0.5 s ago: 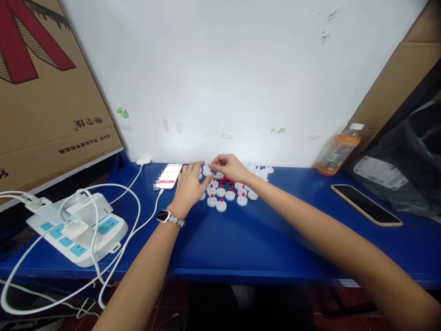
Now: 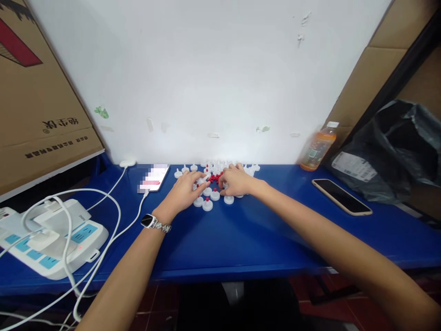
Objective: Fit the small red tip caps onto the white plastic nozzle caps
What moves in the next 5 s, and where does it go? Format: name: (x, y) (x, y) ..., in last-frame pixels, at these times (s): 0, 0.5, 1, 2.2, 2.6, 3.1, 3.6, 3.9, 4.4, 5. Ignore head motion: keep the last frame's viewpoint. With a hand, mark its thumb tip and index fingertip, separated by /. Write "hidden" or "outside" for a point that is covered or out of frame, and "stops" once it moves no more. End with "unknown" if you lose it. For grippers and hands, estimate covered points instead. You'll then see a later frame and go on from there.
white plastic nozzle cap: (202, 181) (202, 182) (201, 182) (207, 180) (209, 178) (218, 181) hidden hidden hidden hidden
white plastic nozzle cap: hidden hidden hidden (185, 177) (185, 177) (185, 177) (185, 177) (184, 178) (189, 176) (198, 179)
left hand: (210, 183)/(208, 181) (211, 185)/(208, 181) (210, 184)/(208, 183) (215, 184)/(213, 179) (214, 184)/(212, 166) (203, 180)/(201, 176) (183, 186)/(181, 192) (183, 190)/(184, 194) (196, 177)/(195, 173) (205, 180)/(205, 181)
right hand: (222, 193)/(223, 191) (222, 187)/(224, 188) (218, 189)/(219, 188) (213, 173)/(214, 175) (212, 171)/(218, 174) (219, 175)/(221, 176) (202, 173)/(207, 175) (185, 174)/(186, 172) (191, 169)/(195, 174) (213, 181)/(213, 182)

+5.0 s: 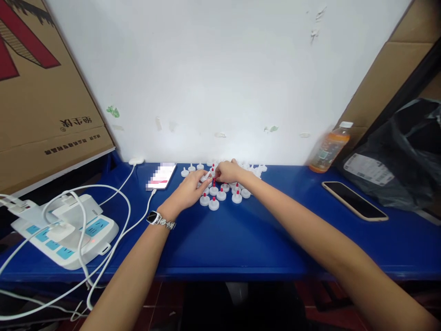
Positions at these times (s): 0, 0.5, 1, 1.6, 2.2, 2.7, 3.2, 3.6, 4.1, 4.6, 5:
white plastic nozzle cap: (205, 177) (209, 178) (213, 177) (215, 175) (210, 175) (205, 165) (211, 175) (211, 175) hidden hidden hidden
white plastic nozzle cap: (200, 167) (200, 167) (200, 167) (200, 167) (200, 167) (200, 167) (200, 167) (199, 168) (201, 175) stops
left hand: (212, 179)/(211, 180) (215, 180)/(214, 179) (219, 182)/(220, 177) (221, 182)/(215, 184) (218, 179)/(213, 183) (195, 175)/(192, 184) (196, 179)/(191, 189) (197, 180)/(192, 187) (208, 179)/(208, 174) (209, 180)/(207, 182) (209, 182)/(207, 180)
right hand: (219, 180)/(219, 181) (216, 168)/(217, 168) (215, 170)/(224, 173) (212, 165)/(220, 170) (208, 168)/(220, 174) (210, 160)/(210, 161) (204, 163)/(204, 162) (201, 163)/(199, 165) (206, 168)/(205, 172) (217, 182)/(216, 183) (218, 185)/(215, 182)

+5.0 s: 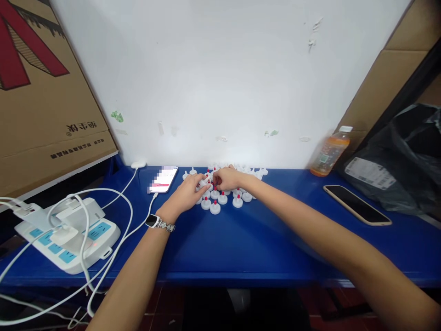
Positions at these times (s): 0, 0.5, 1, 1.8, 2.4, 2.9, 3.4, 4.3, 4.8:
white plastic nozzle cap: (204, 182) (204, 182) (215, 183) (211, 166) (210, 173) hidden hidden hidden hidden
white plastic nozzle cap: (193, 172) (193, 172) (193, 172) (193, 172) (193, 172) (194, 173) (203, 180) (211, 180) (216, 180)
left hand: (211, 185)/(209, 184) (211, 183)/(209, 185) (221, 187)/(219, 183) (210, 180)/(202, 160) (200, 186)/(200, 189) (192, 186)/(192, 190) (209, 181)/(208, 176) (217, 184)/(216, 184) (220, 184)/(219, 183)
right hand: (219, 188)/(217, 186) (216, 179)/(214, 179) (219, 177)/(221, 179) (214, 162)/(219, 164) (209, 168)/(208, 167) (193, 169)/(194, 170) (213, 173)/(213, 177) (215, 172)/(215, 173) (217, 172)/(225, 177)

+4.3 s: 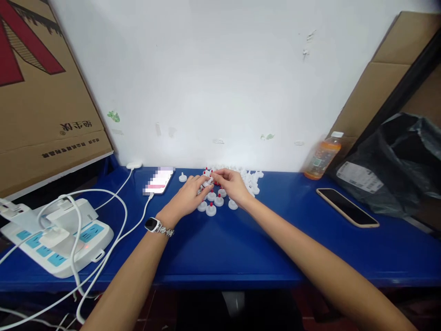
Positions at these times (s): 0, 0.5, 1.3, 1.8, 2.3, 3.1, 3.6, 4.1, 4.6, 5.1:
white plastic nozzle cap: (207, 182) (213, 182) (197, 166) (197, 181) hidden hidden hidden hidden hidden hidden
white plastic nozzle cap: (183, 177) (183, 177) (183, 177) (183, 177) (182, 175) (200, 182) (204, 182) (211, 181) (211, 174) (205, 177)
left hand: (213, 186)/(213, 186) (216, 186)/(215, 185) (201, 189)/(194, 194) (184, 191)/(180, 197) (184, 182)/(177, 176) (205, 183)/(205, 179) (210, 185)/(210, 179) (216, 186)/(217, 178) (213, 182)/(207, 165) (198, 179)/(201, 179)
right hand: (212, 174)/(212, 175) (214, 174)/(221, 180) (201, 163)/(203, 164) (193, 173)/(194, 172) (183, 170)/(183, 172) (212, 184)/(212, 186) (216, 169)/(217, 169) (213, 173)/(223, 179) (214, 169)/(221, 173) (210, 181)/(211, 183)

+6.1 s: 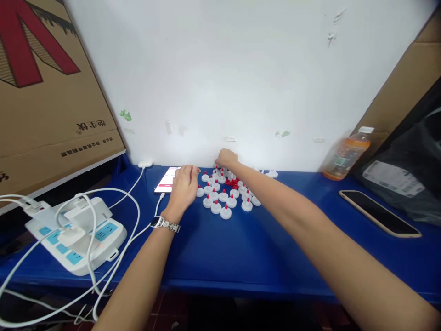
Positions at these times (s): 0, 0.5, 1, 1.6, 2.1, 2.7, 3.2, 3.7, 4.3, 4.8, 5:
white plastic nozzle cap: hidden (220, 180) (219, 184) (224, 184) (229, 184) (227, 178) (216, 182) hidden hidden hidden hidden
left hand: (195, 168)/(199, 173) (226, 184)/(225, 177) (225, 187)/(225, 183) (230, 188)/(230, 183) (234, 190)/(234, 179) (229, 187)/(221, 163) (216, 183)/(217, 177) (219, 183)/(220, 180) (218, 182)/(219, 178) (228, 185)/(226, 183) (230, 186)/(227, 186)
right hand: (219, 162)/(220, 158) (225, 172)/(225, 177) (226, 182)/(227, 181) (232, 175)/(232, 178) (233, 176)/(234, 178) (231, 173)/(236, 174) (217, 180)/(218, 179) (225, 164)/(226, 164) (227, 161)/(224, 163) (234, 175)/(232, 177) (233, 179)/(234, 180)

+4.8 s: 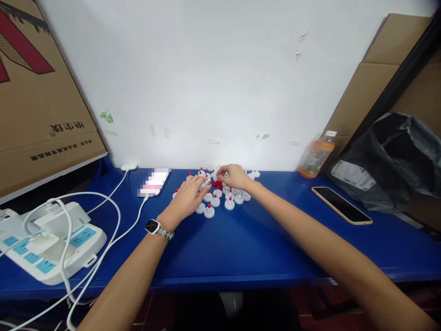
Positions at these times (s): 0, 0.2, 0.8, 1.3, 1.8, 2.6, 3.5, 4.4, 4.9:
white plastic nozzle cap: hidden hidden hidden hidden hidden (221, 179) (212, 163) hidden hidden
left hand: (211, 186)/(209, 184) (212, 187)/(210, 187) (213, 185)/(211, 188) (222, 183)/(219, 182) (223, 186)/(222, 183) (225, 189)/(223, 170) (204, 175)/(204, 169) (206, 180)/(206, 180) (213, 179)/(210, 167)
right hand: (217, 176)/(216, 178) (217, 180)/(219, 181) (221, 171)/(222, 174) (238, 181)/(236, 184) (232, 186)/(232, 187) (223, 174)/(226, 176) (216, 157)/(215, 157) (209, 164)/(210, 163) (215, 160)/(218, 163)

